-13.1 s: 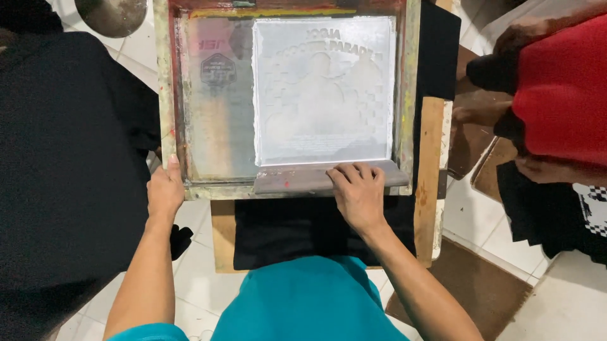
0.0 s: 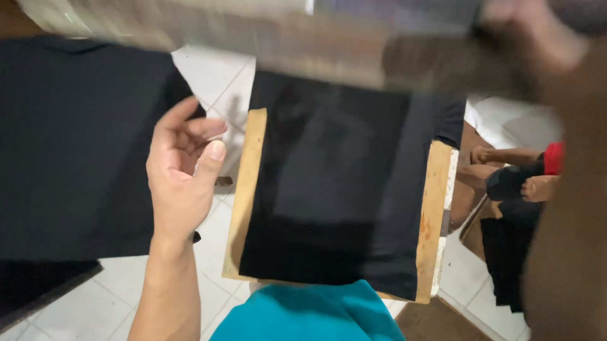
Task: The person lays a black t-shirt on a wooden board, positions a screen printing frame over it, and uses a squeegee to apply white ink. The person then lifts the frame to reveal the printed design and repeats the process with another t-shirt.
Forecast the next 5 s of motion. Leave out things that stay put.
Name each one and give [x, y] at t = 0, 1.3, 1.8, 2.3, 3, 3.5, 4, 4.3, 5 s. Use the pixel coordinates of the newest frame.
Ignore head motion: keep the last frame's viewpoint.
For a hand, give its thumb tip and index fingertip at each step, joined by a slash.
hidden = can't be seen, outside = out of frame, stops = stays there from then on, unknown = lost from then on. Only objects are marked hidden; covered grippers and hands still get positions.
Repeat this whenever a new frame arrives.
wooden screen printing frame: hidden [316, 130] [319, 128] [313, 124] [326, 120] [325, 121] [306, 125] [307, 125] [329, 124]
left hand: [223, 144]/[196, 106] [251, 186]/[243, 212] [252, 186]/[246, 209] [244, 192]/[235, 208] [252, 187]/[246, 207] [253, 189]/[242, 210] [241, 194]/[230, 210] [241, 193]/[229, 208] [254, 188]/[244, 212]

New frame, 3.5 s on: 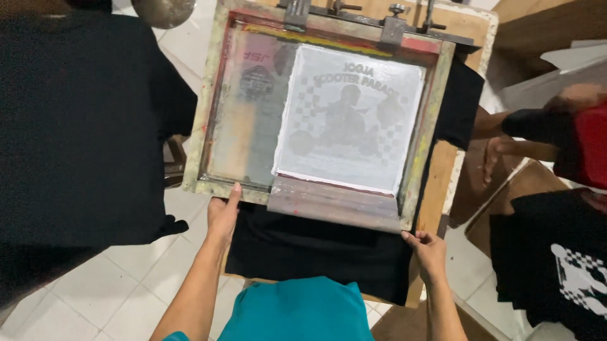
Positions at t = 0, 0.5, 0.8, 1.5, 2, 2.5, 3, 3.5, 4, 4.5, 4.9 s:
wooden screen printing frame: [319, 114] [301, 116] [301, 115] [322, 118] [313, 111] stops
left hand: [238, 185]/[227, 206] [230, 187]/[220, 202] [230, 186]/[219, 200] [238, 185]/[226, 209] [236, 187]/[228, 201] [249, 205]/[236, 211] [232, 268]/[228, 265] [226, 277]/[222, 274] [230, 275]/[222, 278] [223, 270]/[206, 260] [266, 229]/[273, 202]
right hand: [403, 233]/[414, 239] [398, 234]/[407, 236] [398, 234]/[407, 235] [403, 235]/[415, 242] [401, 232]/[410, 234] [410, 239]/[413, 242] [394, 283]/[400, 287] [398, 293]/[405, 294] [400, 299]/[405, 301] [394, 302]/[406, 306] [359, 237]/[374, 217]

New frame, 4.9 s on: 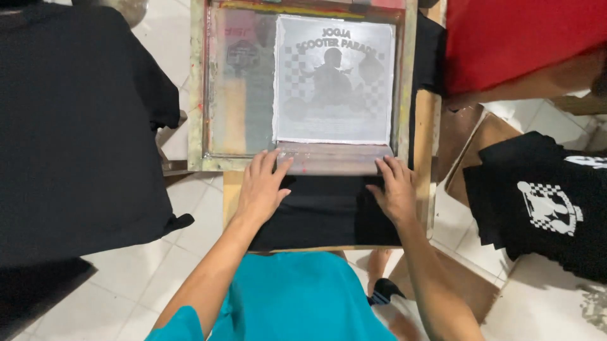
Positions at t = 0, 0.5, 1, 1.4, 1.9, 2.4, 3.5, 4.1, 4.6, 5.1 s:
grey squeegee: [332, 159] [335, 128] [336, 148] [334, 154] [334, 150] [339, 23] [335, 132] [335, 38] [334, 59] [335, 144]
left hand: [284, 190]/[286, 163] [295, 135]/[294, 119] [289, 152]/[292, 142] [290, 152]/[290, 147] [286, 154]/[292, 141] [288, 21]/[288, 9] [286, 130]/[290, 119] [281, 37]/[286, 21] [298, 53]/[285, 39] [286, 140]/[290, 129]
right hand: [369, 183]/[380, 161] [378, 132]/[379, 120] [381, 149]/[380, 139] [382, 153]/[375, 142] [383, 151]/[377, 139] [385, 21]/[389, 20] [381, 133]/[377, 120] [379, 35]/[382, 31] [374, 54]/[382, 49] [382, 142]/[375, 127]

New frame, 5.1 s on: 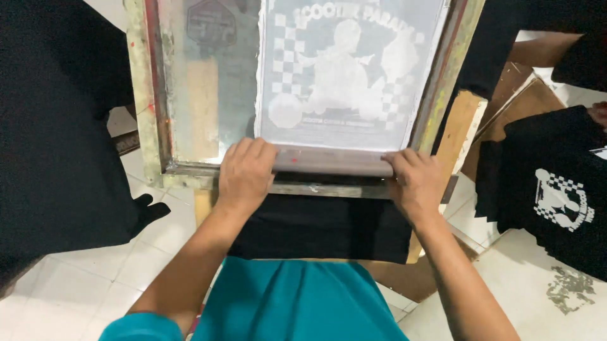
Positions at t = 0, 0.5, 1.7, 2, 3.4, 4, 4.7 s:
grey squeegee: [332, 162] outside [336, 163] [331, 185] [344, 197] stops
left hand: [267, 164]/[271, 156] outside [269, 169]/[272, 158] [279, 183]/[275, 182] [145, 158]/[157, 162] stops
right hand: [389, 176]/[386, 159] outside [391, 169]/[390, 161] [386, 196]/[384, 183] [353, 205]/[346, 195] [353, 207]/[345, 195] [355, 207]/[351, 195]

